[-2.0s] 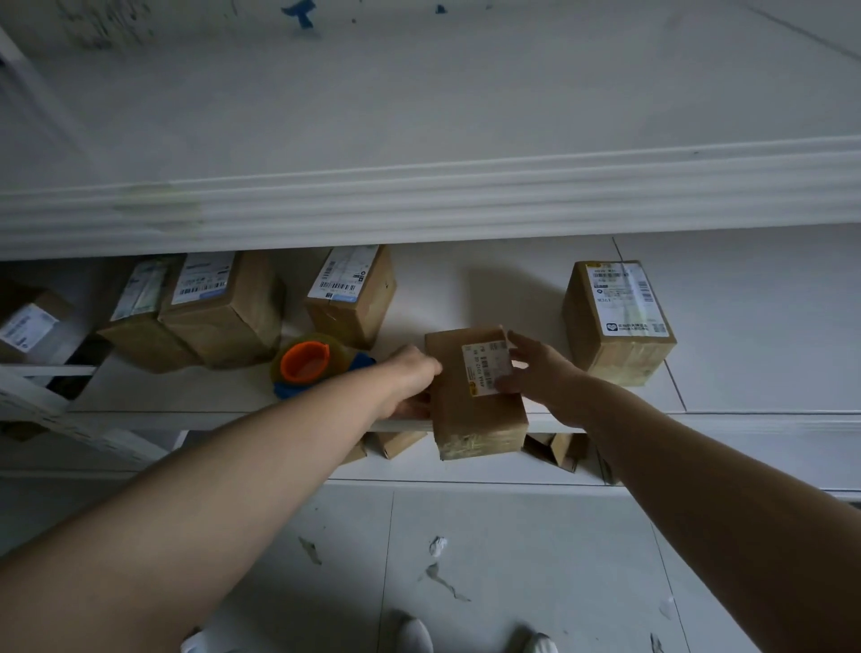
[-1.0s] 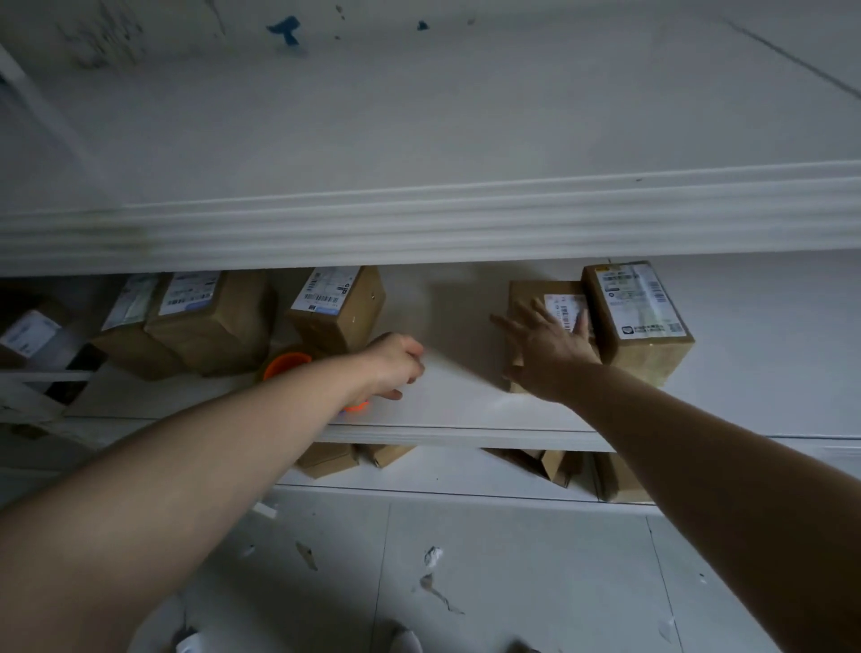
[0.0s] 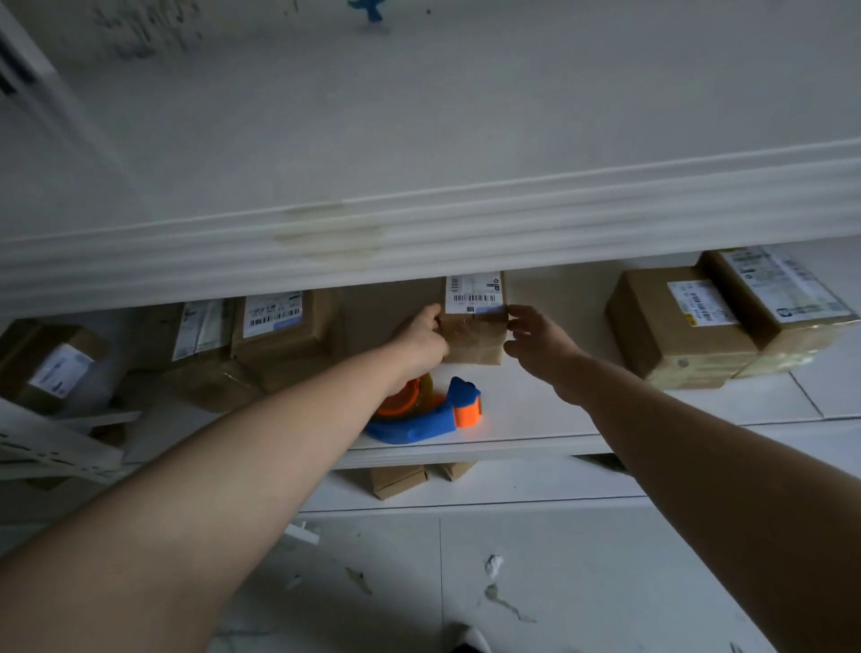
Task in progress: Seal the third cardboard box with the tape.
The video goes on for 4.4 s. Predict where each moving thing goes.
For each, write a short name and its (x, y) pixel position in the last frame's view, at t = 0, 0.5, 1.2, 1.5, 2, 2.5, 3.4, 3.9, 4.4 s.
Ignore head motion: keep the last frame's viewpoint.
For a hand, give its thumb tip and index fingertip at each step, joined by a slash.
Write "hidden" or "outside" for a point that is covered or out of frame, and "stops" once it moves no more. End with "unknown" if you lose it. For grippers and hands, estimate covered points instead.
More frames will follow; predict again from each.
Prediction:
cardboard box with a small hole: (474, 318) (554, 372) (560, 404) (557, 402) (540, 386) (542, 382) (550, 394) (537, 389) (546, 379)
left hand: (443, 356)/(445, 310) (555, 379)/(530, 337) (536, 414)/(509, 406) (525, 406)/(523, 416) (516, 445)/(497, 404) (543, 421)/(521, 404) (569, 374)/(514, 374) (521, 388)/(480, 374) (510, 402)/(484, 387)
right hand: (514, 351)/(498, 312) (606, 379)/(591, 365) (599, 435)/(599, 387) (597, 416)/(597, 371) (618, 436)/(596, 379) (601, 412)/(593, 381) (596, 381)/(594, 352) (597, 420)/(599, 322) (584, 374)/(619, 306)

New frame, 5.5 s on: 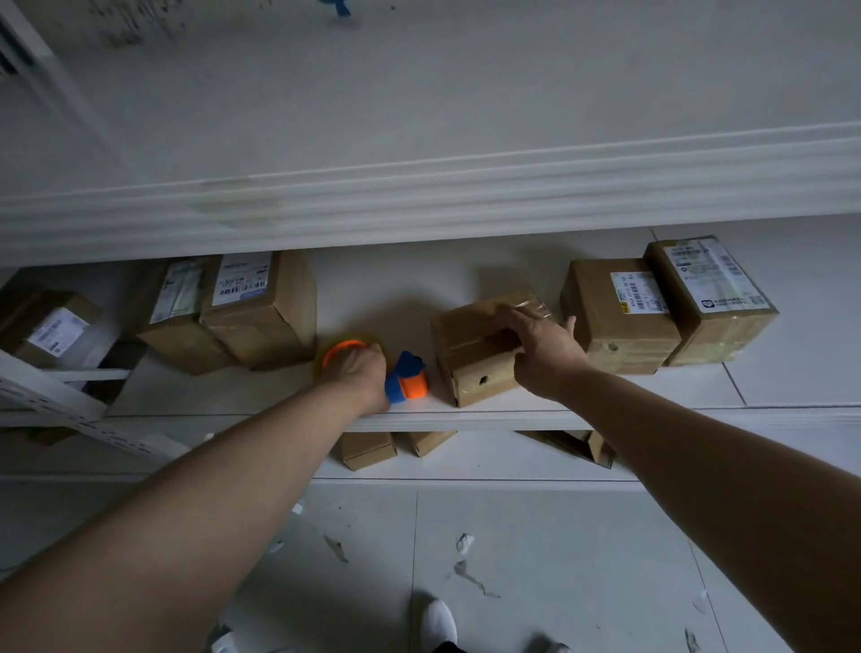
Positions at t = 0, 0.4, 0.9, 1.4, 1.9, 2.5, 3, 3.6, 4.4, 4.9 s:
cardboard box with a small hole: (490, 349) (478, 339) (517, 367) (485, 360) (487, 343) (472, 345) (475, 358) (456, 362) (462, 346) (479, 342)
blue and orange tape dispenser: (375, 376) (375, 372) (359, 444) (352, 401) (364, 345) (376, 363) (351, 354) (364, 373) (355, 368) (355, 368)
left hand: (379, 404)/(372, 367) (374, 390)/(357, 346) (373, 479)/(350, 392) (377, 433)/(369, 353) (393, 375)/(357, 340) (374, 359)/(370, 319) (430, 369)/(431, 377) (369, 368)/(354, 342) (427, 379)/(442, 364) (433, 339)/(431, 306)
right hand: (535, 359)/(488, 325) (524, 339)/(478, 323) (489, 364)/(464, 357) (527, 377)/(537, 328) (522, 341)/(535, 300) (515, 361)/(539, 331) (525, 319)/(529, 280) (501, 329)/(482, 316) (510, 339)/(520, 324) (528, 367)/(542, 359)

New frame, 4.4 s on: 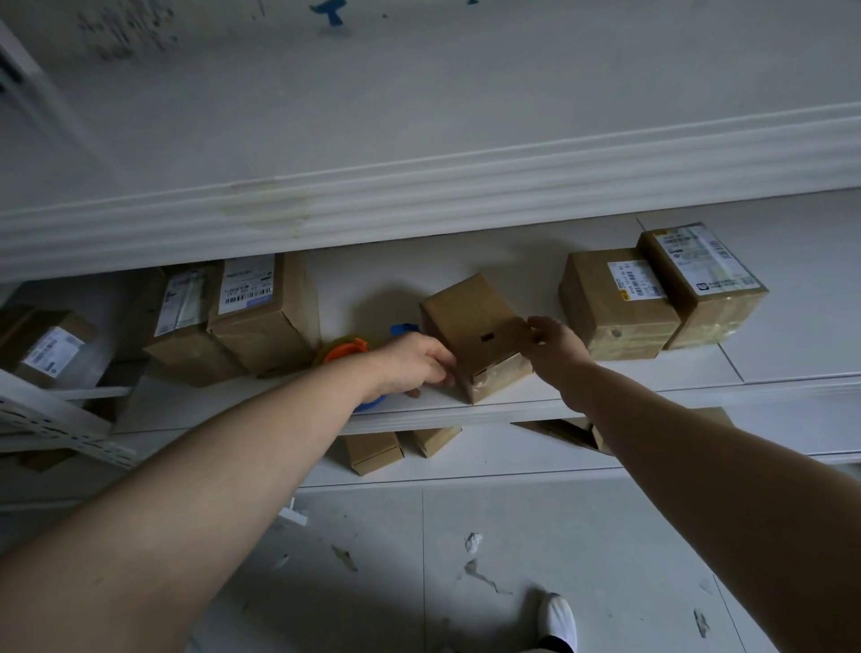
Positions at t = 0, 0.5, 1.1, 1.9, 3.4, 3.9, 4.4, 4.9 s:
cardboard box with a small hole: (479, 337) (494, 332) (488, 353) (458, 373) stops
blue and orange tape dispenser: (358, 361) (358, 361) (384, 362) (270, 414) (414, 349) (361, 355) (376, 345) (394, 340)
left hand: (441, 374)/(453, 359) (442, 336)/(438, 304) (388, 390)/(357, 342) (297, 399)/(324, 347) (375, 381)/(389, 344) (339, 374)/(381, 320) (351, 366)/(397, 313) (365, 365)/(410, 312)
right hand: (519, 331)/(526, 316) (537, 357)/(550, 349) (529, 323)/(518, 305) (418, 331)/(404, 350) (524, 335)/(522, 339) (507, 336)/(506, 346) (512, 340)/(508, 350) (515, 346)/(508, 350)

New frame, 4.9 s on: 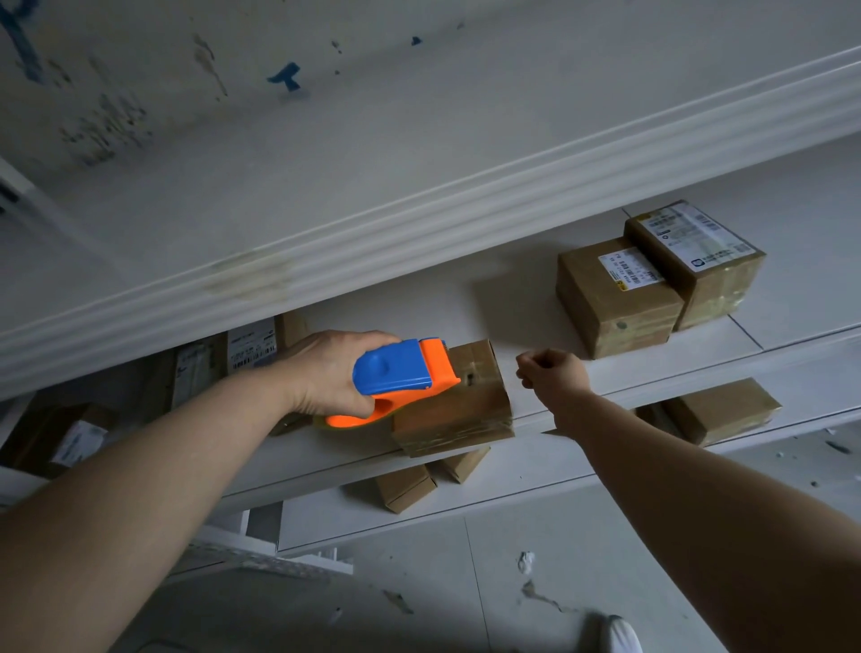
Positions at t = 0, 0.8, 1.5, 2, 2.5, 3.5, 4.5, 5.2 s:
cardboard box with a small hole: (453, 400) (453, 400) (444, 404) (452, 410) (454, 410) (450, 408) (477, 407) (469, 411)
blue and orange tape dispenser: (393, 381) (387, 380) (384, 384) (370, 399) (326, 425) (349, 438) (333, 414) (376, 419)
left hand: (374, 406)/(409, 345) (367, 406)/(401, 344) (369, 406)/(396, 336) (327, 426)/(365, 353) (286, 454)/(322, 385) (316, 470)/(339, 395) (284, 445)/(322, 363) (334, 443)/(362, 370)
right hand: (521, 357)/(515, 362) (496, 382)/(501, 330) (461, 431)/(440, 322) (474, 443)/(451, 337) (481, 442)/(453, 334) (416, 458)/(385, 362) (498, 447)/(471, 326) (471, 467)/(439, 327)

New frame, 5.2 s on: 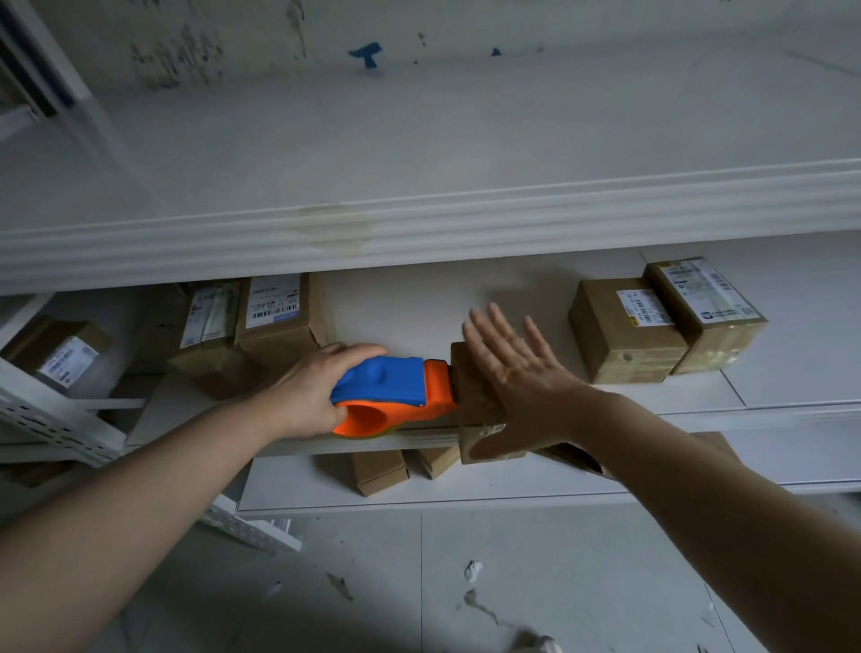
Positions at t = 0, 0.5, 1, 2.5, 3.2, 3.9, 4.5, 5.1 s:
cardboard box with a small hole: (487, 400) (437, 399) (473, 422) (475, 403) (472, 402) (467, 396) (462, 398) (457, 413)
blue and orange tape dispenser: (389, 393) (381, 375) (460, 387) (355, 406) (415, 367) (323, 384) (363, 396) (415, 383)
left hand: (344, 408)/(385, 345) (334, 400)/(371, 330) (428, 403)/(466, 333) (314, 424)/(339, 377) (365, 388)/(393, 330) (275, 408)/(305, 355) (318, 415)/(343, 365) (369, 397)/(394, 344)
right hand: (474, 454)/(471, 319) (451, 421)/(456, 302) (491, 449)/(499, 336) (430, 479)/(416, 385) (478, 447)/(491, 320) (468, 431)/(472, 309) (443, 454)/(433, 335) (486, 455)/(497, 347)

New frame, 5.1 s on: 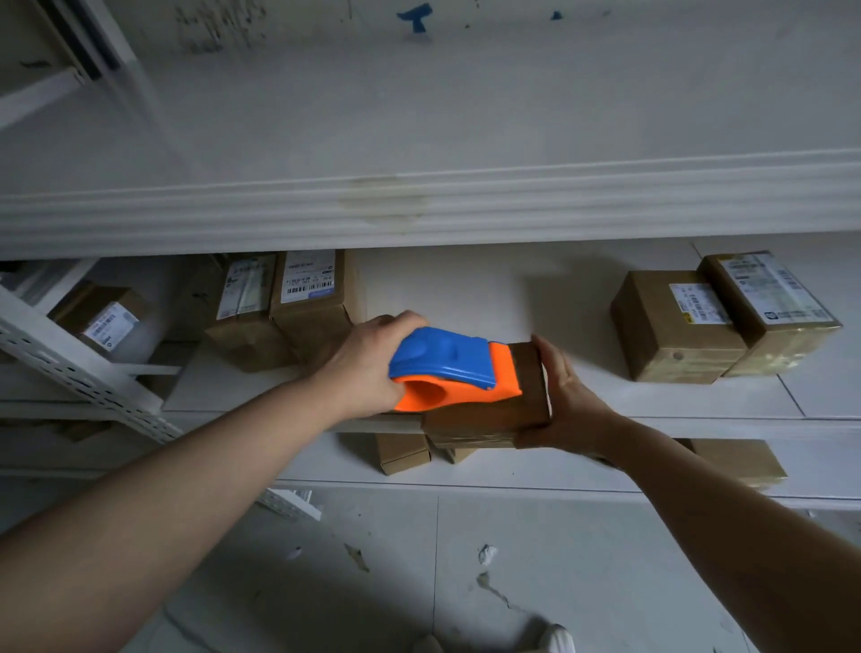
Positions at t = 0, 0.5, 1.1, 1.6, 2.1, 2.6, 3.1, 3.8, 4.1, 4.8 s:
cardboard box with a small hole: (490, 401) (493, 404) (493, 395) (490, 395) (501, 393) (479, 375) (487, 392) (473, 389) (489, 386) (480, 390)
blue and orange tape dispenser: (451, 369) (458, 356) (369, 373) (375, 377) (377, 377) (375, 363) (442, 345) (358, 379) (341, 375) (310, 387)
left hand: (403, 380)/(431, 326) (403, 362)/(440, 308) (318, 384)/(357, 340) (328, 380)/(359, 341) (327, 383)/(358, 341) (326, 379)/(350, 320) (383, 349)/(420, 287) (306, 381)/(339, 340) (297, 393)/(325, 337) (267, 395)/(306, 349)
right hand: (519, 447)/(536, 335) (508, 432)/(523, 327) (513, 438)/(519, 326) (491, 459)/(489, 354) (449, 453)/(446, 378) (447, 421)/(454, 296) (486, 419)/(510, 297) (472, 432)/(466, 315) (464, 427)/(460, 307) (460, 428)/(430, 317)

